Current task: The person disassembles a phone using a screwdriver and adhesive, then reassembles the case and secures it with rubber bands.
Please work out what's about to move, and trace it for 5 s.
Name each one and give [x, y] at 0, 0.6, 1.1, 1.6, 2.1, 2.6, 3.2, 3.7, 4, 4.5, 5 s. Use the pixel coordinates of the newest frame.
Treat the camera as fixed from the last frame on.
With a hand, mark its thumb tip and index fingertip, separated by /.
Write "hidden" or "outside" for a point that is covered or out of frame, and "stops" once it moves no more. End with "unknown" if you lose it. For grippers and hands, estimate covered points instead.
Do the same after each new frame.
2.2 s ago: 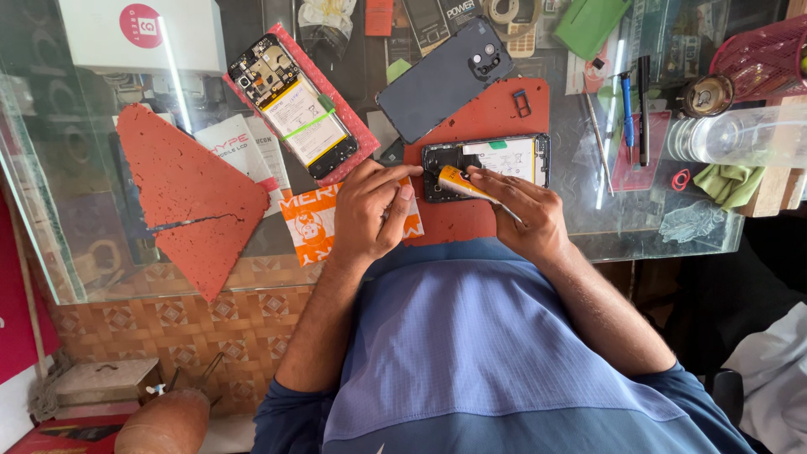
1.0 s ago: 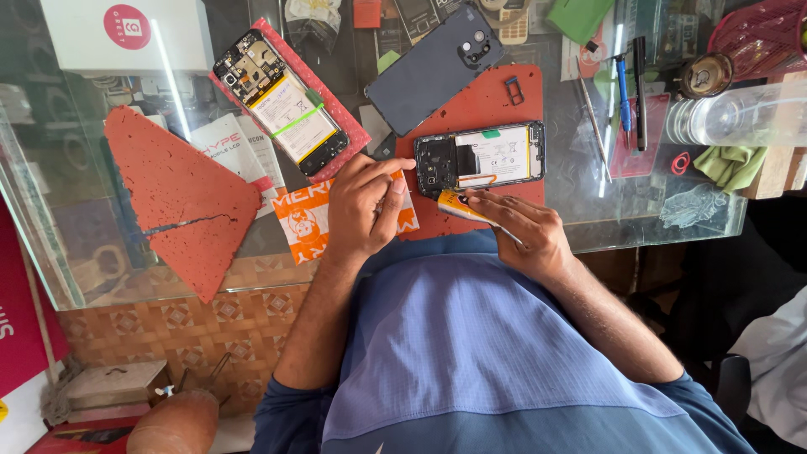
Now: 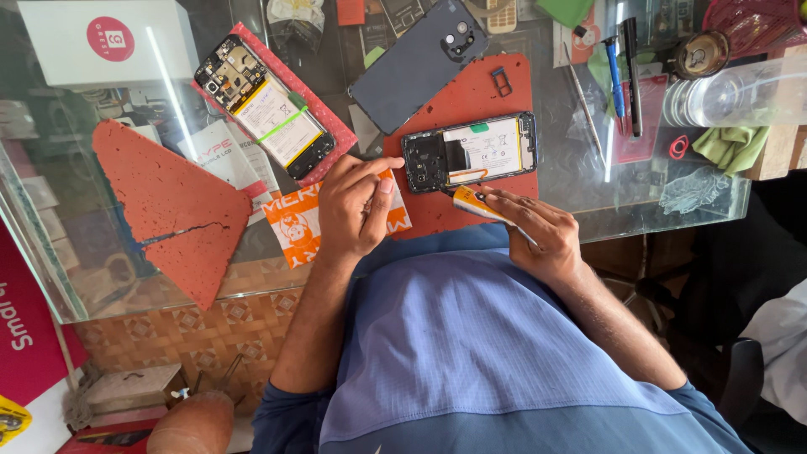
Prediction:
glue tube: [489, 211] [506, 210] [522, 208] [542, 210] [548, 211] [535, 210] [556, 208] [570, 205] [578, 204] [576, 168] [571, 157]
right hand: [516, 214]/[491, 195] [531, 216]/[511, 195] [541, 215]/[529, 194] [563, 216]/[553, 193] [564, 217]/[558, 194] [552, 216]/[544, 195] [574, 216]/[567, 194] [590, 211]/[585, 190] [595, 207]/[591, 186] [590, 178]/[589, 154] [595, 167]/[577, 144]

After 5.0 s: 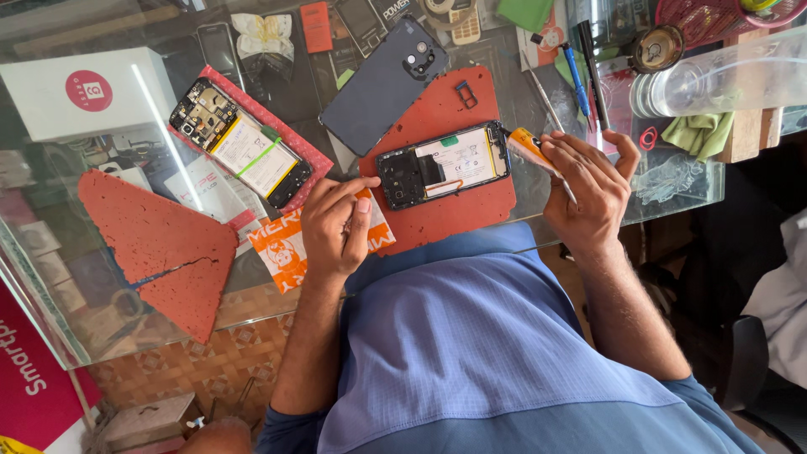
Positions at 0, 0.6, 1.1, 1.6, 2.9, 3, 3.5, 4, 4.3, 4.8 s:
glue tube: [541, 158] [547, 172] [550, 189] [549, 203] [432, 181] [434, 181] [447, 176] [461, 169] [470, 168] [482, 165]
right hand: [566, 165]/[544, 145] [580, 189]/[554, 159] [580, 203]/[558, 176] [577, 215]/[554, 193] [453, 181]/[432, 164] [455, 180]/[433, 164] [471, 180]/[450, 161] [487, 176]/[466, 154] [497, 176]/[476, 152] [508, 173]/[490, 150]

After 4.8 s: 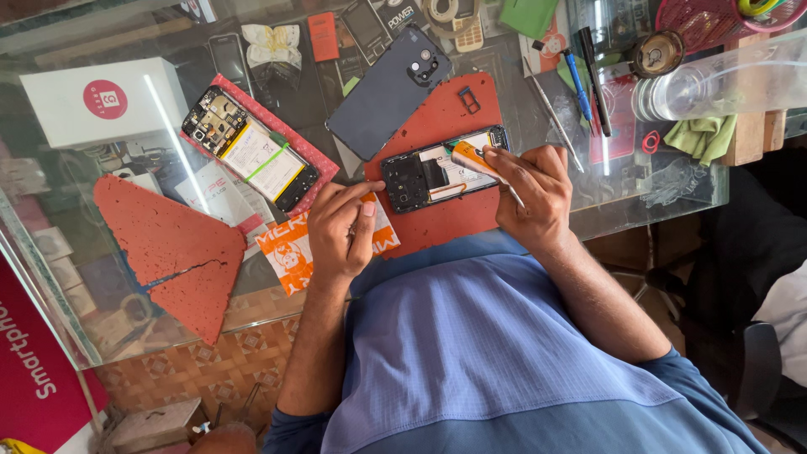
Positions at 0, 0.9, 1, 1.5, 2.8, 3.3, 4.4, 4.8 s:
glue tube: [483, 166] [515, 157] [519, 156] [538, 155] [453, 188] [451, 184] [463, 211] [467, 223]
left hand: [371, 202]/[367, 218] [370, 201]/[366, 219] [369, 201]/[365, 220] [370, 201]/[365, 218] [357, 208]/[359, 219] stops
right hand: [509, 174]/[490, 151] [533, 166]/[524, 143] [536, 163]/[529, 142] [556, 166]/[549, 140] [481, 198]/[458, 173] [479, 189]/[455, 169] [489, 216]/[465, 196] [488, 228]/[468, 206]

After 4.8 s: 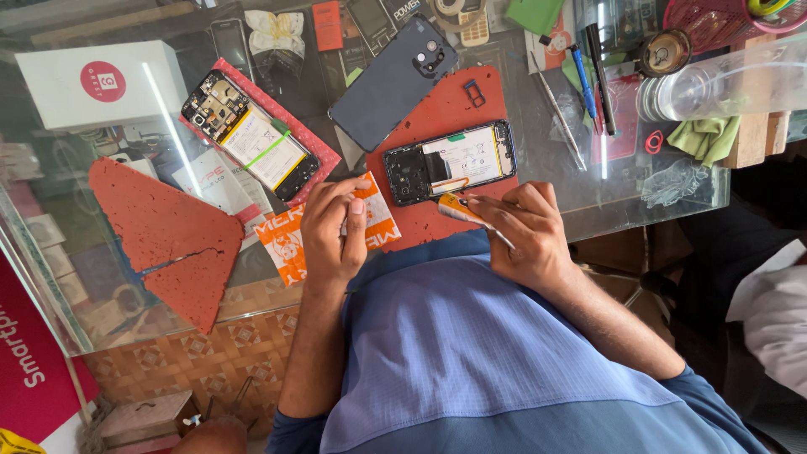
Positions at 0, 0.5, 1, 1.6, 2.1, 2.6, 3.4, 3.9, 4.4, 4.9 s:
glue tube: [472, 216] [438, 221] [446, 210] [420, 262] [417, 269] [420, 265] [460, 250] [471, 255] [467, 254] [464, 254]
small white glue cap: hidden [418, 191] [471, 234] [487, 230] [477, 243] [471, 246] [464, 243] hidden hidden hidden
left hand: [357, 200]/[359, 208] [402, 195]/[437, 207] [443, 236]/[451, 233] [457, 231]/[439, 226] [454, 238]/[432, 232] [452, 237]/[430, 232] [453, 249]/[445, 232] [468, 260]/[462, 247] [452, 223]/[443, 214] [461, 253]/[440, 247]
right hand: [493, 222]/[474, 198] [441, 272]/[446, 213] [467, 236]/[476, 222] [490, 235]/[495, 217] [479, 250]/[485, 234] [467, 252]/[478, 240] [452, 253]/[470, 237] [470, 262]/[464, 243] [459, 221]/[469, 243] [472, 244]/[467, 243]

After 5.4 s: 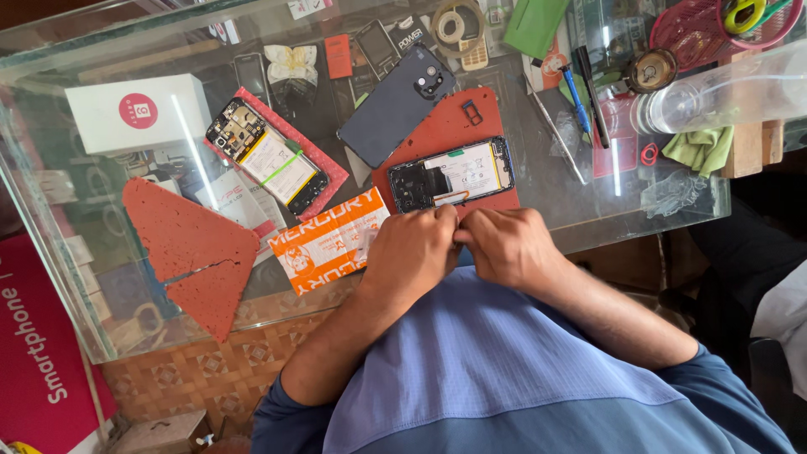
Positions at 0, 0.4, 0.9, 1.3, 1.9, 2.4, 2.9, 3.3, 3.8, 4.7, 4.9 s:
glue tube: [448, 202] [446, 164] [557, 74] [563, 78] stops
phone back cover, blue outside and dark inside: [396, 106] [396, 106] [396, 106] [396, 106] [397, 108] [433, 105] [472, 127] [520, 93] [449, 175] [447, 182] [447, 182]
small dark SIM tray: [472, 112] [472, 112] [472, 112] [473, 111] [500, 95] stops
left hand: [454, 239]/[445, 230] [473, 206]/[468, 176] [427, 202]/[372, 138] [418, 238]/[378, 150] [384, 161]/[344, 106] [386, 154]/[397, 165] [413, 171]/[402, 169] [410, 194]/[387, 172] [416, 224]/[371, 162] [412, 222]/[375, 165] [411, 221]/[387, 170]
right hand: [461, 233]/[475, 238] [532, 166]/[520, 203] [586, 115]/[597, 125] [476, 126]/[469, 93] [508, 109]/[504, 81] [450, 168]/[448, 151] [460, 185]/[456, 177] [543, 135]/[507, 100] [470, 212]/[438, 175] [464, 214]/[434, 190] [463, 215]/[433, 190]

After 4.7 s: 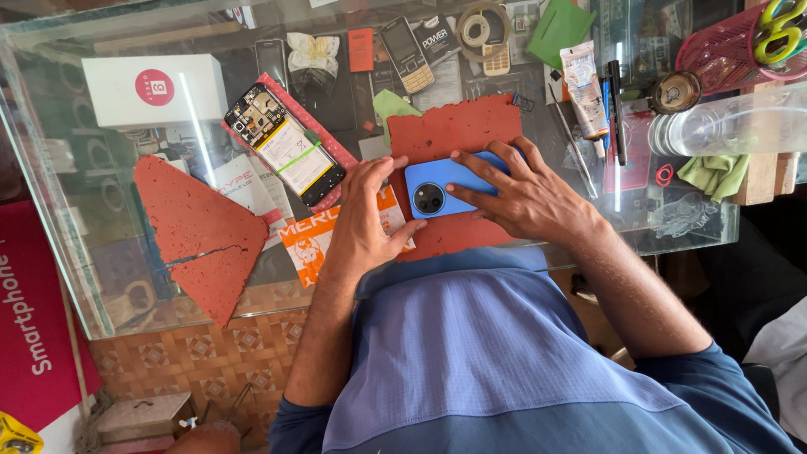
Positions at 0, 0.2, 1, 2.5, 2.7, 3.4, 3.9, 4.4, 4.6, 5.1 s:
phone back cover, blue outside and dark inside: [462, 183] [461, 183] [462, 182] [475, 180] [482, 177] [489, 170] [489, 171] [490, 169] [487, 172] [523, 163]
opened phone with white battery and black frame: [462, 188] [462, 188] [462, 188] [474, 190] [481, 188] [487, 180] [487, 181] [488, 179] [485, 181] [504, 196]
left hand: [424, 221]/[393, 161] [422, 220]/[404, 167] [431, 217]/[418, 187] [455, 194]/[466, 175] [461, 191]/[468, 175] [479, 178]/[485, 166] [479, 180]/[481, 170] [471, 180]/[471, 170] [475, 180]/[471, 170] [496, 209]/[488, 197]
right hand: [476, 217]/[448, 191] [475, 218]/[447, 190] [472, 218]/[450, 193] [486, 200]/[489, 177] [509, 196]/[511, 176] [524, 178]/[549, 156] [528, 181]/[538, 165] [517, 184]/[521, 167] [511, 188]/[509, 167] [524, 194]/[544, 152]

